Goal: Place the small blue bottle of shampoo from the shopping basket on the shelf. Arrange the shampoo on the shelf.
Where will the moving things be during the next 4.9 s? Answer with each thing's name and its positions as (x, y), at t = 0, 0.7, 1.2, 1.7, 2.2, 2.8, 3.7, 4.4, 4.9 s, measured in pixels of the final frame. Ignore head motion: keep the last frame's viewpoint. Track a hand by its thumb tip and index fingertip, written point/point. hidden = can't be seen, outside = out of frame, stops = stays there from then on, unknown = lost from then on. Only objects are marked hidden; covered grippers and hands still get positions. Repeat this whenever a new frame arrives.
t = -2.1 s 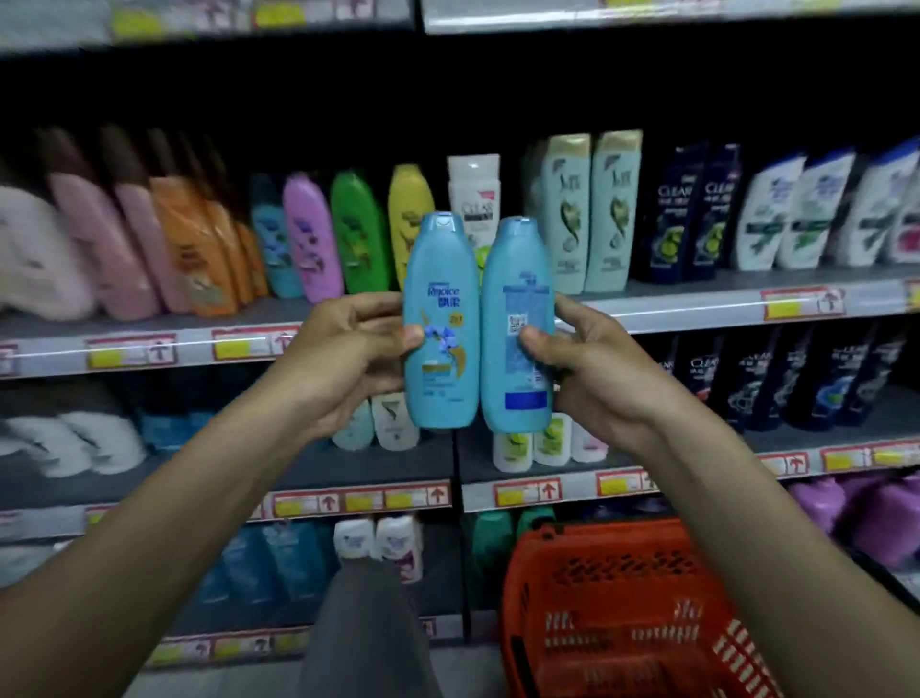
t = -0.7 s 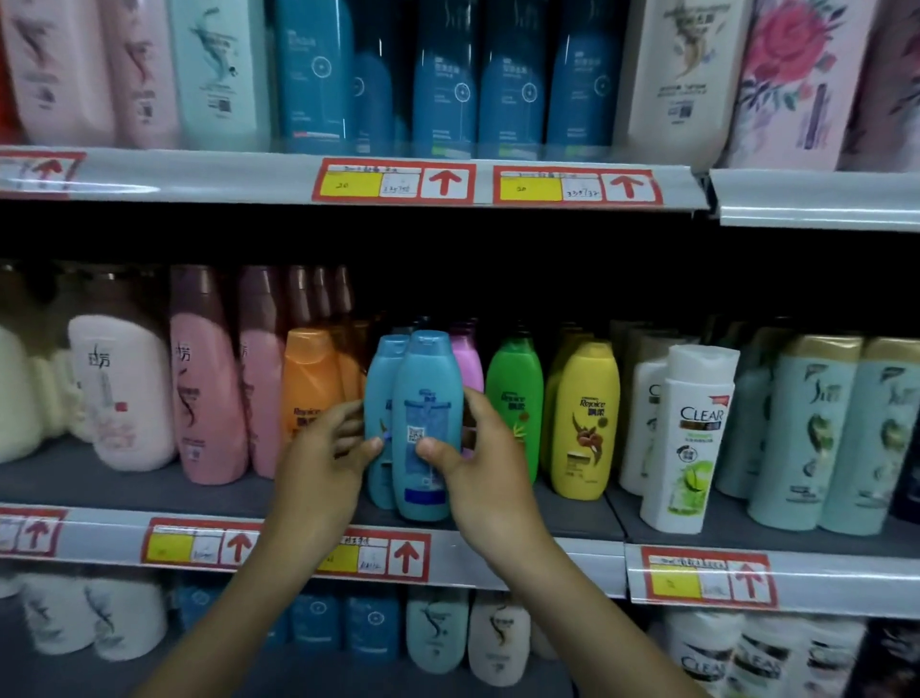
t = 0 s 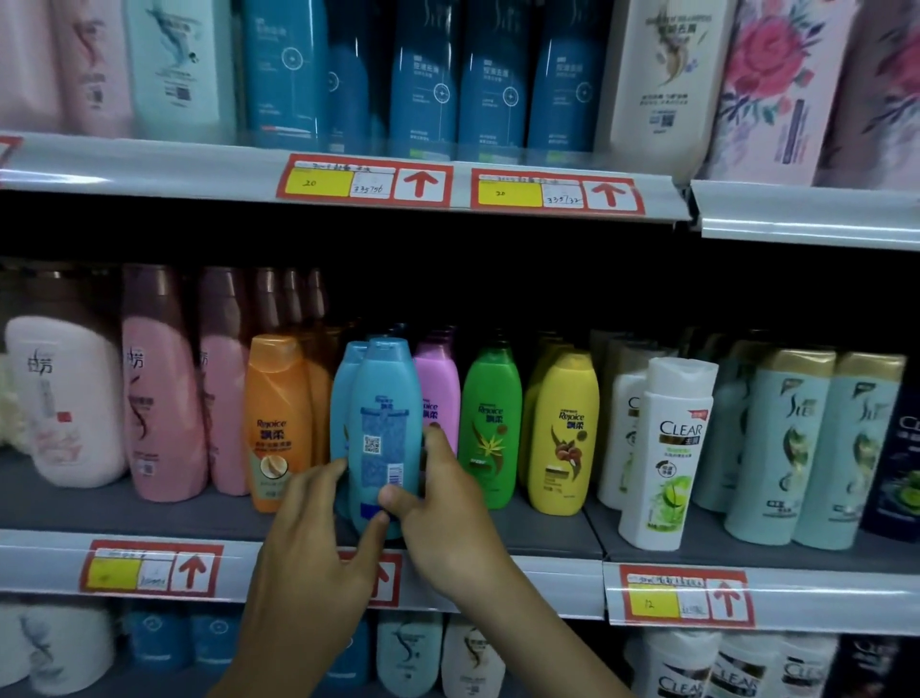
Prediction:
small blue Rejoice shampoo bottle: (385, 435) (356, 431) (345, 429) (352, 437) (352, 437) (352, 437) (350, 418) (345, 422) (353, 423)
left hand: (387, 515)/(358, 457) (342, 500)/(326, 432) (324, 492)/(319, 427) (454, 621)/(446, 562) outside/(543, 609) (296, 552)/(280, 500) (291, 467)/(268, 441) (381, 500)/(339, 451) (323, 487)/(319, 464)
right hand: (383, 483)/(388, 432) (368, 483)/(392, 398) (356, 478)/(382, 408) (571, 627)/(570, 571) outside/(667, 648) (419, 530)/(431, 476) (334, 472)/(379, 423) (402, 517)/(371, 467) (363, 488)/(388, 454)

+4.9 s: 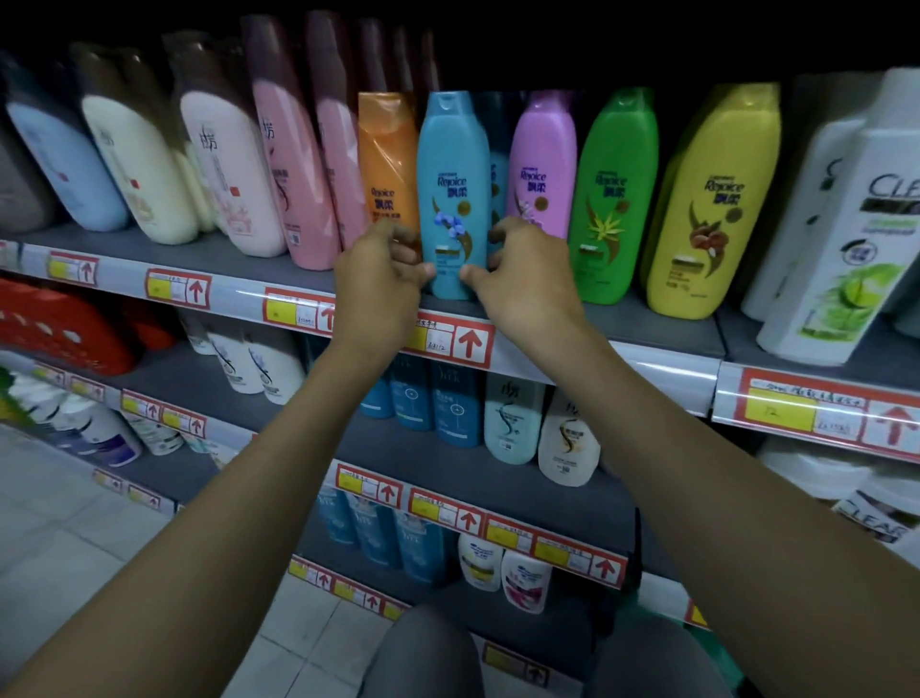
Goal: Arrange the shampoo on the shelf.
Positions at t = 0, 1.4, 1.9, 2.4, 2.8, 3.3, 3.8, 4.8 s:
left hand: (426, 261)/(422, 237) (567, 244)/(512, 181) (608, 251)/(581, 212) (743, 273)/(725, 240) (794, 317)/(783, 284) (896, 277)/(902, 256) outside outside
right hand: (461, 263)/(490, 236) (622, 266)/(633, 176) (694, 305)/(698, 225) (872, 300)/outside (826, 321)/(860, 279) outside outside outside

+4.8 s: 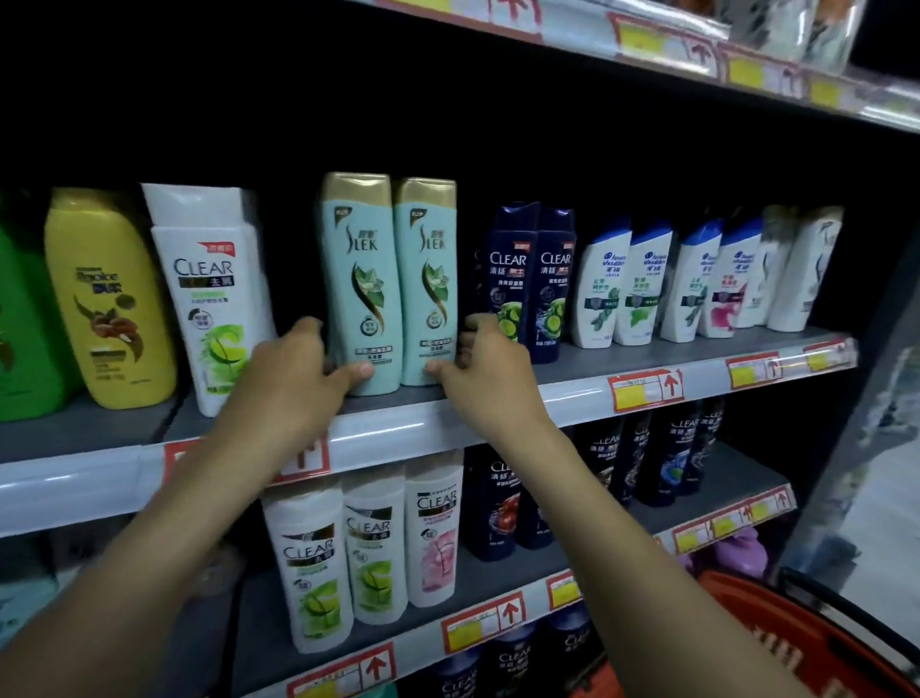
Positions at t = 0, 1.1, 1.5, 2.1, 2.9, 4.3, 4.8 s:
left hand: (370, 359)/(327, 339) (518, 326)/(488, 320) (519, 325)/(489, 321) (617, 320)/(616, 302) (704, 301)/(700, 277) (764, 290)/(734, 275) unknown
right hand: (429, 357)/(455, 323) (552, 330)/(560, 303) (556, 329)/(568, 282) (688, 329)/(693, 305) (731, 303)/(758, 282) (779, 305)/(807, 289) (770, 311)/(802, 296)

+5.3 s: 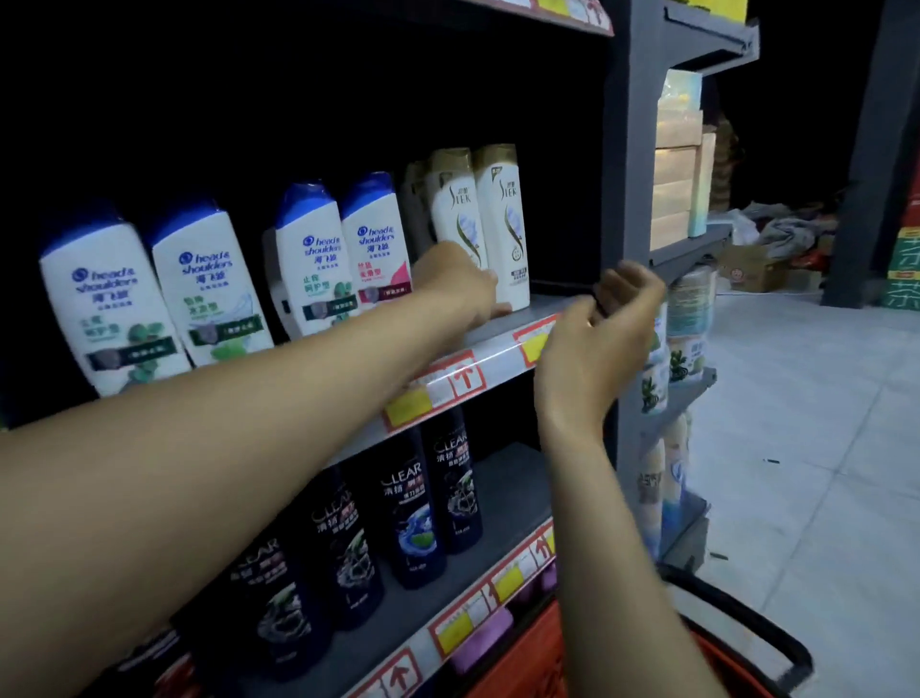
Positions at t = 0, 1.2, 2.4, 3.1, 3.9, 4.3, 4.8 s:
left hand: (485, 266)/(469, 262) (434, 521)/(390, 486) (317, 629)/(238, 576) (294, 610)/(221, 575) outside outside outside
right hand: (592, 302)/(616, 263) (446, 506)/(450, 459) (353, 543)/(368, 490) (319, 586)/(360, 509) (235, 614)/(243, 570) outside/(177, 593) outside/(188, 595)

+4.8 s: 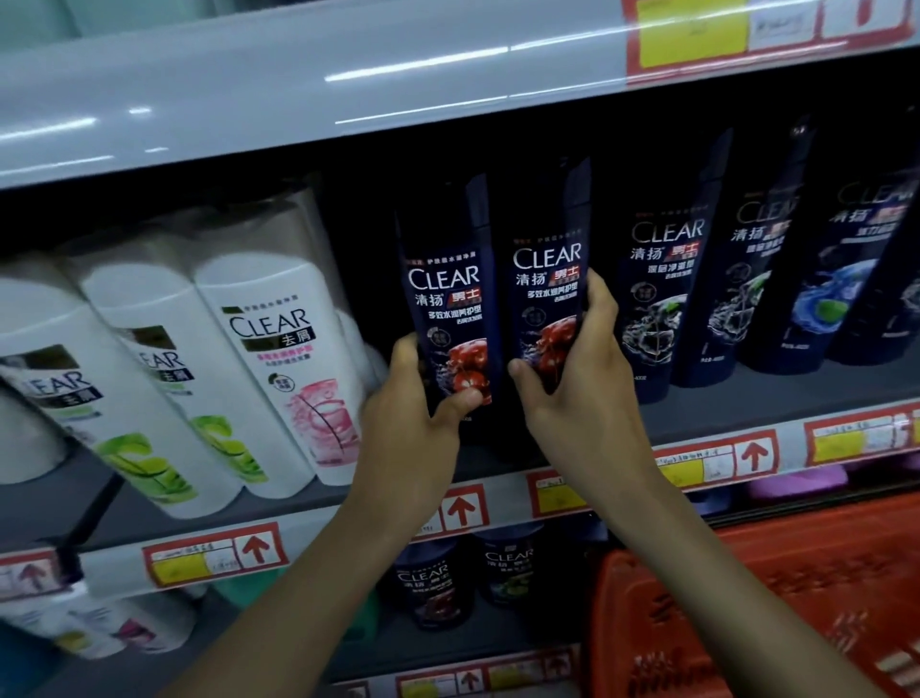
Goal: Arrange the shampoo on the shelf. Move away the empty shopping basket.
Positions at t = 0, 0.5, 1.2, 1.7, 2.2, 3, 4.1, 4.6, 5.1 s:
red shopping basket: (791, 604) (791, 604) (791, 604) (791, 604) (791, 604) (791, 604) (791, 604) (809, 693) outside
white Clear bottle with lime label: (108, 391) (108, 391) (118, 388) (126, 382) (96, 389) (67, 393) outside hidden hidden
white Clear bottle with lime label: (194, 371) (194, 371) (194, 371) (194, 371) (197, 373) (161, 381) (161, 381) hidden hidden
white Clear bottle with pink label: (285, 353) (285, 353) (289, 351) (300, 346) (290, 344) (300, 348) (9, 433) hidden hidden
left hand: (476, 383)/(452, 336) (355, 454)/(383, 455) (128, 459)/(91, 377) (158, 463)/(174, 388) (169, 464)/(160, 392) (163, 468)/(156, 398) outside/(211, 512) outside/(661, 616) (633, 646)/(618, 589)
right hand: (513, 356)/(577, 260) (366, 338)/(379, 237) (274, 453)/(345, 344) (293, 419)/(336, 340) (254, 456)/(345, 332) (317, 435)/(352, 372) outside/(671, 675) outside outside

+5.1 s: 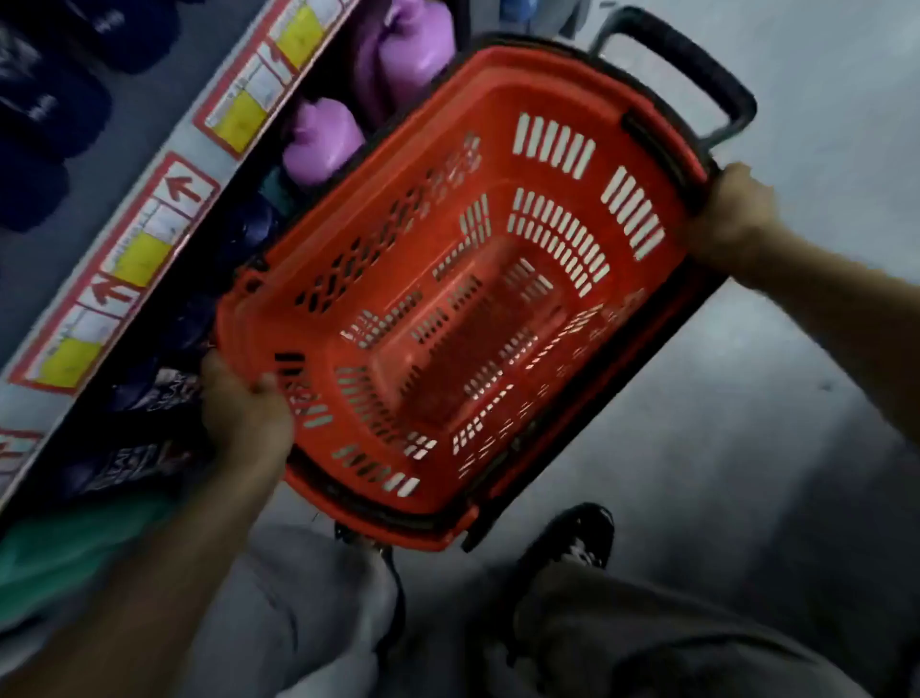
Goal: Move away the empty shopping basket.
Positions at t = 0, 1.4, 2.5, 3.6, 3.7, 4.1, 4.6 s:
red shopping basket: (467, 295) outside outside outside outside outside outside

